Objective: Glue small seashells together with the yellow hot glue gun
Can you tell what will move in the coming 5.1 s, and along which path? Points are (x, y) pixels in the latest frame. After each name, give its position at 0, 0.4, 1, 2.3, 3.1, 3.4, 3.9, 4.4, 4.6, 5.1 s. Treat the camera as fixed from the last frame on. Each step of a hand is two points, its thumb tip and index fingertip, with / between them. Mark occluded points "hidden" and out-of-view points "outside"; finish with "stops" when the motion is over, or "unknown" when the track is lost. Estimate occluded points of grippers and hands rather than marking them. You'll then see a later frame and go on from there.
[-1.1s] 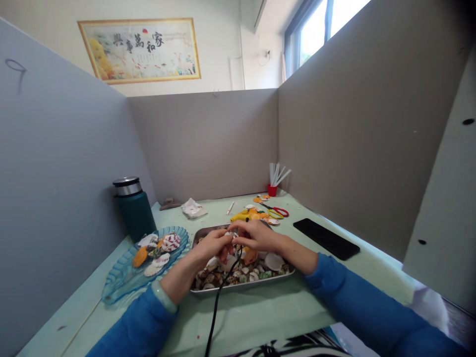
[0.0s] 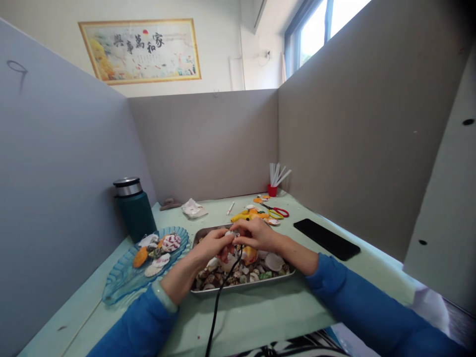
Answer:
left hand: (236, 236)/(234, 243) (236, 236)/(236, 242) (236, 235)/(236, 243) (235, 232)/(239, 230) (236, 233)/(239, 231) (237, 236)/(239, 232) (237, 236)/(239, 231) (238, 239)/(240, 235) stops
right hand: (234, 243)/(232, 232) (235, 244)/(231, 231) (235, 243)/(233, 232) (238, 234)/(228, 228) (239, 235)/(231, 230) stops

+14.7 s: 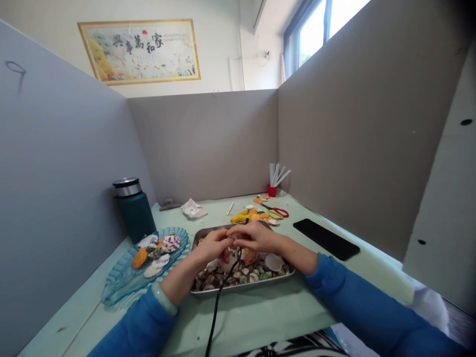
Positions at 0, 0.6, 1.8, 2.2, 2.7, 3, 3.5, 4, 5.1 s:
small white seashell cluster: (233, 238) (233, 238) (233, 238) (234, 238) (225, 227) (232, 235) stops
left hand: (238, 240)/(237, 243) (238, 242)/(237, 244) (237, 241)/(236, 243) (238, 241)/(237, 243) (230, 226)/(231, 226) (238, 238)/(239, 239) stops
right hand: (235, 245)/(227, 236) (235, 246)/(228, 238) (235, 246)/(228, 237) (235, 246)/(228, 237) (236, 233)/(230, 220) (235, 243)/(228, 234) stops

